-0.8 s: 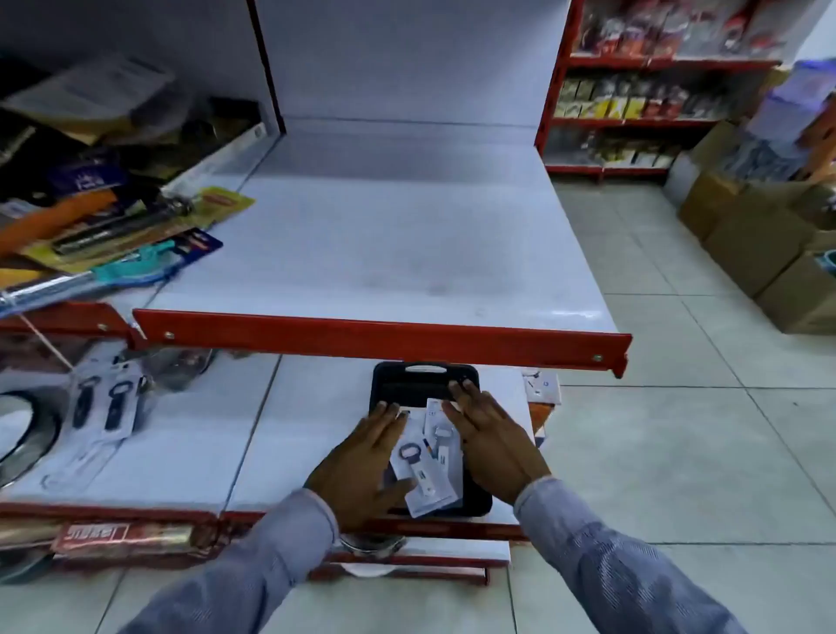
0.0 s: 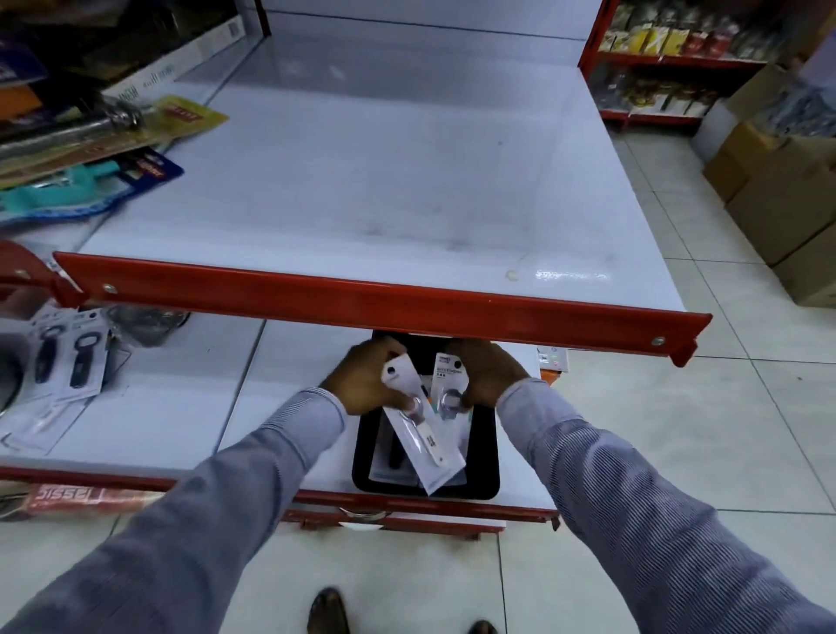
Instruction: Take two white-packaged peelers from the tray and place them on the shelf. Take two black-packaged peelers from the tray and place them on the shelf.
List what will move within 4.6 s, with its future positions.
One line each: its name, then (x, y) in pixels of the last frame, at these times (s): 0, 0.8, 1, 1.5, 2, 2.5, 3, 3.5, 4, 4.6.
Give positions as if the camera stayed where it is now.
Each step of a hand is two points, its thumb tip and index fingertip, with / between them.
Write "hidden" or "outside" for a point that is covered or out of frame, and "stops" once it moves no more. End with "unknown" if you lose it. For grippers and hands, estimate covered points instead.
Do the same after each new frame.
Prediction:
white-handled peeler in blister pack: (423, 426) (297, 247) (321, 160) (335, 199) stops
white-handled peeler in blister pack: (448, 407) (477, 193) (462, 142) (449, 233) stops
black-handled peeler in blister pack: (395, 452) (395, 452) (395, 452) (395, 452) (395, 452) (395, 452) (392, 422) (391, 440) hidden (549, 168)
black-handled peeler in blister pack: hidden (437, 467) (437, 467) (437, 467) (437, 467) (437, 467) (433, 421) (440, 446) hidden (801, 120)
left hand: (412, 410)/(404, 358) (246, 50)/outside (294, 8)/outside (357, 133)/(346, 87) (384, 386)/(385, 278) (403, 454)/(409, 372) (391, 452)/(403, 368) (395, 413)/(408, 372) (370, 318)/(381, 272) (507, 128)/(502, 104)
right hand: (461, 408)/(448, 365) (592, 22)/outside outside (436, 132)/(457, 45) (501, 349)/(488, 286) (456, 438)/(457, 363) (454, 388)/(449, 353) (454, 412)/(451, 373) (573, 299)/(564, 258) (633, 135)/(632, 125)

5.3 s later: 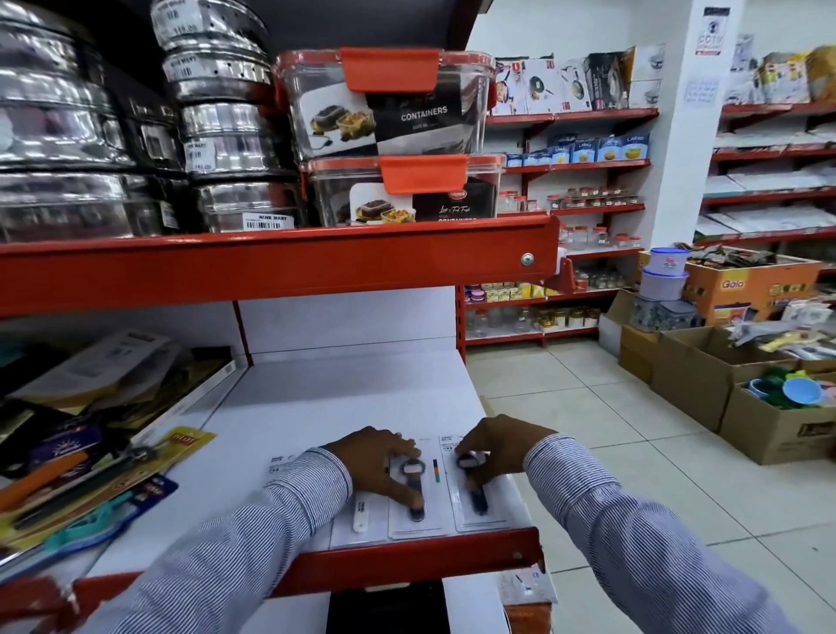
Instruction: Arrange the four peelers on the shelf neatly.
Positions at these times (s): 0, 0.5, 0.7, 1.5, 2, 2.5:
white-handled peeler in blister pack: (282, 471) (282, 471) (282, 471) (289, 522) (293, 512) (291, 507)
black-handled peeler in blister pack: (474, 482) (472, 507) (472, 509) (455, 521) (453, 527) (444, 530)
left hand: (419, 499)/(419, 448) (422, 516)/(422, 460) (422, 518)/(420, 462) (355, 544)/(372, 460) (374, 532)/(382, 457) (289, 538)/(304, 467)
right hand: (470, 484)/(465, 456) (464, 503)/(454, 461) (467, 501)/(456, 457) (474, 495)/(424, 468) stops

